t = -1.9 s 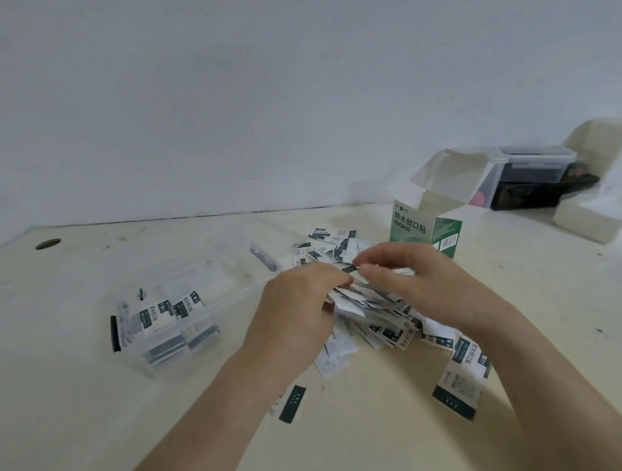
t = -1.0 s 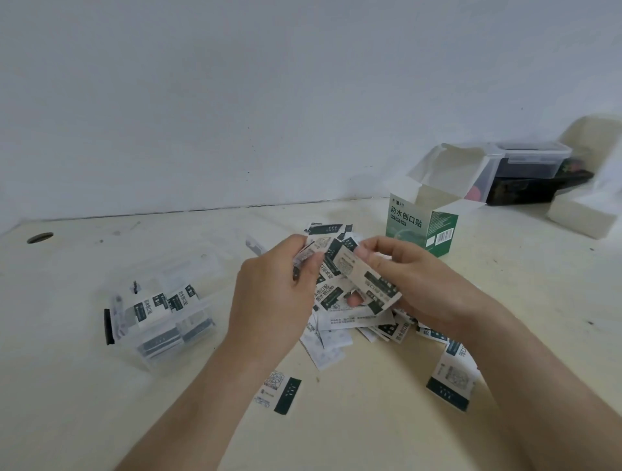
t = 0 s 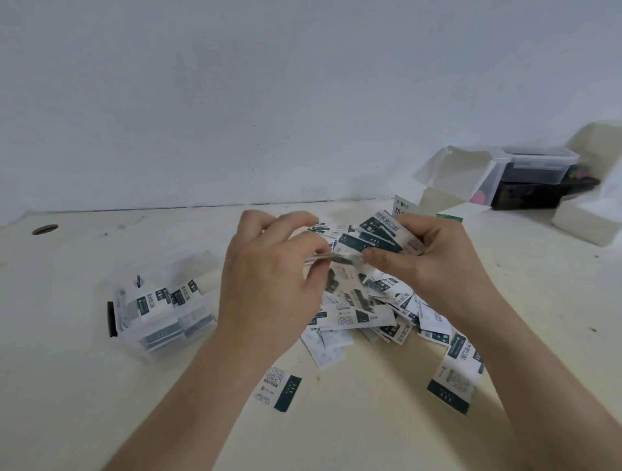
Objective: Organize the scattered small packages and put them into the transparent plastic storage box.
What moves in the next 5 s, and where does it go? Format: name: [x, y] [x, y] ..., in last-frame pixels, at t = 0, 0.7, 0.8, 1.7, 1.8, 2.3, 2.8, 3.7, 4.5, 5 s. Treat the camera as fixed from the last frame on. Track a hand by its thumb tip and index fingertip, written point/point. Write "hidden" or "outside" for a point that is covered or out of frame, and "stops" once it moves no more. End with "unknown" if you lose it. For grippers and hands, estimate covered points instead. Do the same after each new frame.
stack of green-and-white bandage packets: [367, 245] [367, 268] [360, 269] [347, 255] [356, 257] [338, 258] [331, 281] [303, 270] [277, 248] [198, 245]
left hand: [324, 255]/[324, 248] [334, 244]/[335, 231] [365, 270]/[360, 235] [364, 313]/[366, 233] [370, 315]/[371, 238] [356, 254]/[344, 233] [310, 239]/[312, 268] [309, 224]/[302, 279] [316, 295]/[302, 171] [136, 266]/[147, 277]
right hand: [361, 252]/[362, 239] [366, 239]/[347, 245] [373, 234]/[343, 239] [329, 289]/[330, 287] [349, 278]/[334, 267] [342, 280]/[347, 247] [319, 273]/[332, 283] [300, 308]/[322, 300] [260, 244]/[272, 247] [176, 247]/[195, 238]

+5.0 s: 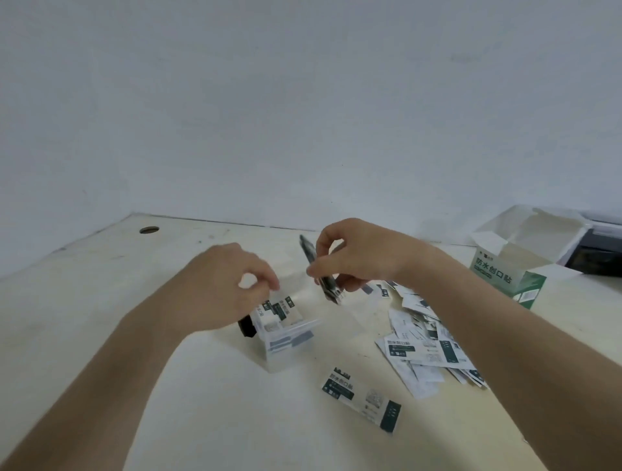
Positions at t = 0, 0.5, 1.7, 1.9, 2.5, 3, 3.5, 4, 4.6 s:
stack of green-and-white bandage packets: [321, 270] [285, 311] [274, 307] stops
stack of green-and-white bandage packets: hidden hidden hidden hidden hidden [437, 310] [447, 290] [494, 274] [466, 291]
long white bandage packet: hidden hidden hidden hidden hidden hidden hidden [456, 280] [510, 463]
left hand: [270, 280]/[280, 291] [265, 288]/[257, 320] [298, 308]/[327, 310] [397, 381]/[402, 357] [426, 330]/[421, 337] [435, 309]/[426, 302] [437, 291]/[430, 301] [442, 281]/[450, 282] [449, 283]/[446, 276]
right hand: [307, 270]/[320, 264] [278, 311]/[291, 302] [386, 271]/[371, 272] [423, 333]/[410, 300] [439, 319]/[445, 290] [441, 321]/[440, 291] [467, 306]/[452, 281] [481, 278]/[483, 271] [473, 280]/[475, 277]

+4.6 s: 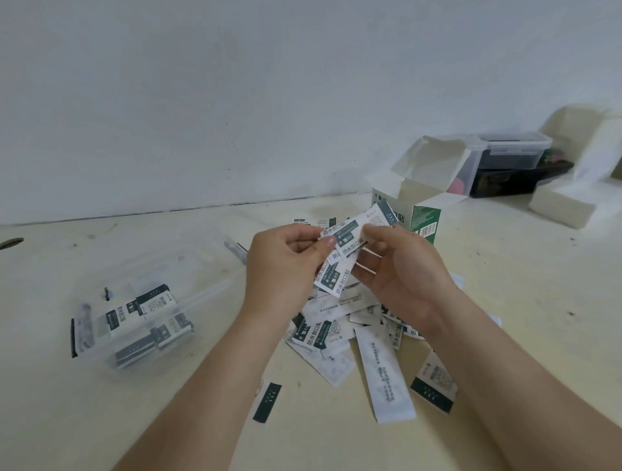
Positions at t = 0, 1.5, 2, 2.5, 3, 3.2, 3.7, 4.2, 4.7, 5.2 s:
stack of green-and-white bandage packets: [352, 241] [351, 248] [381, 246] [387, 249] [385, 255] [383, 257] [359, 250] [352, 272] [353, 281] [353, 267]
left hand: [332, 236]/[326, 229] [352, 243]/[334, 250] [380, 329]/[379, 290] [371, 314]/[375, 312] [359, 307]/[378, 298] [357, 275]/[365, 278] [317, 237]/[327, 214] [324, 246]/[338, 219] [371, 309]/[362, 217] [350, 222]/[351, 223]
right hand: [360, 228]/[360, 223] [345, 237]/[337, 221] [374, 236]/[368, 222] [378, 241]/[374, 223] [378, 250]/[366, 235] [374, 250]/[364, 239] [362, 243]/[344, 226] [341, 238]/[325, 260] [335, 272]/[311, 255] [352, 272]/[321, 242]

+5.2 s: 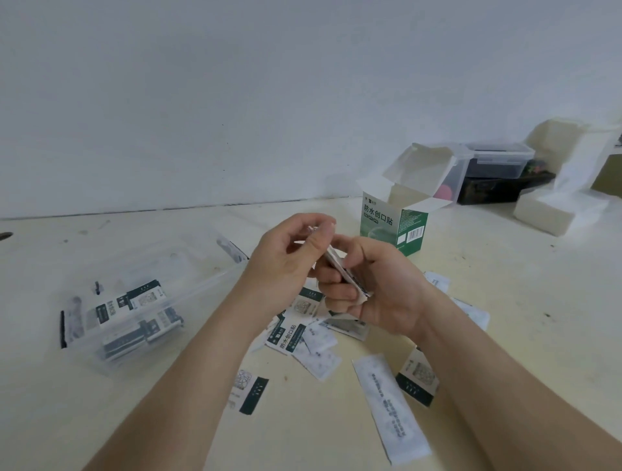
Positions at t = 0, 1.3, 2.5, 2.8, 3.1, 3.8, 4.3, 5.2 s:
stack of green-and-white bandage packets: [339, 264] [293, 260] [152, 302] [156, 303] [140, 300] stops
stack of green-and-white bandage packets: hidden hidden hidden hidden hidden [327, 291] [328, 279] [318, 277]
left hand: [337, 221]/[339, 223] [287, 187]/[271, 235] [125, 301]/[154, 309] [115, 296]/[146, 305] [120, 250]/[162, 254] [325, 302]/[320, 266] [315, 278]/[310, 250] [287, 263]/[298, 264]
right hand: [339, 270]/[310, 241] [279, 254]/[281, 260] [180, 294]/[190, 285] [184, 278]/[190, 282] [193, 222]/[190, 226] [331, 314]/[313, 273] [338, 298]/[332, 252] [325, 289]/[317, 276]

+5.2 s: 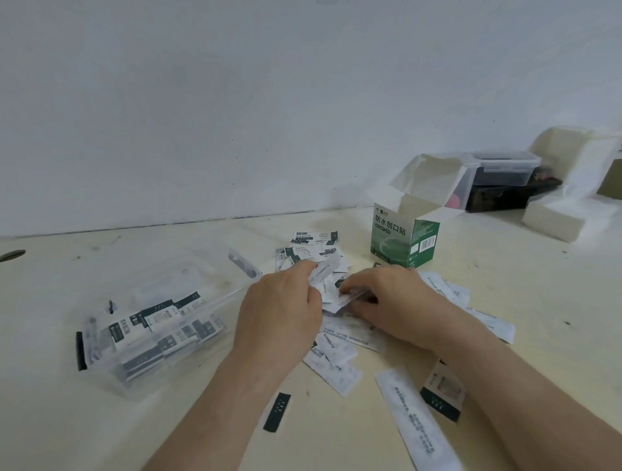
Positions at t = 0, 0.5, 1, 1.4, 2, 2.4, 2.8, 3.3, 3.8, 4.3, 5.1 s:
stack of green-and-white bandage packets: [335, 288] [342, 267] [355, 269] [333, 287] [343, 282] [330, 265] [332, 286] [372, 239] [362, 247] [362, 260] [340, 272]
long white bandage packet: [416, 420] [416, 420] [416, 420] [416, 420] [416, 420] [416, 420] [416, 420] [420, 420] [404, 398] [353, 291] [340, 274]
left hand: [306, 276]/[316, 276] [316, 255]/[322, 239] [316, 273]/[340, 238] [310, 265]/[327, 227] [367, 330]/[362, 224] [364, 283]/[331, 211] [343, 247]/[339, 268] [450, 463]/[436, 358] [421, 417]/[417, 351] [377, 291]/[367, 297] [314, 258]/[330, 247]
right hand: [342, 300]/[333, 287] [349, 250]/[339, 267] [356, 255]/[341, 257] [327, 256]/[300, 277] [323, 292]/[312, 293] [332, 277]/[319, 285] [327, 298]/[313, 312] [364, 247]/[389, 267] [355, 255]/[377, 273] [350, 256]/[338, 289] [343, 249]/[326, 279]

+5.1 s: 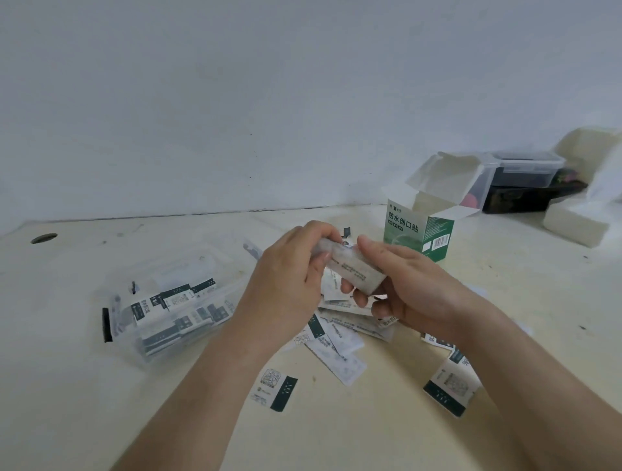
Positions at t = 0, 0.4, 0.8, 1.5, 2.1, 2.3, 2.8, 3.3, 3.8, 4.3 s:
stack of green-and-white bandage packets: [350, 263] [348, 264] [319, 245] [194, 289] [196, 295] [184, 295] stops
long white bandage packet: [350, 266] [348, 265] [319, 247] hidden hidden hidden hidden hidden hidden hidden
bunch of green-and-white bandage packets: hidden hidden hidden hidden hidden hidden [338, 287] [354, 271] [362, 253] [356, 264]
left hand: [325, 249]/[342, 239] [340, 262]/[351, 210] [358, 283]/[350, 195] [157, 291]/[187, 309] [155, 285]/[181, 310] [148, 268]/[178, 280] [325, 314]/[321, 304] [331, 269]/[333, 281] [348, 254]/[364, 243] [327, 287]/[333, 261]
right hand: [354, 241]/[337, 270] [338, 251]/[334, 266] [307, 227]/[294, 243] [192, 291]/[213, 279] [202, 283]/[214, 282] [195, 234]/[199, 239] [328, 320]/[328, 271] [357, 266]/[344, 270] [358, 257]/[354, 248] [363, 266]/[368, 267]

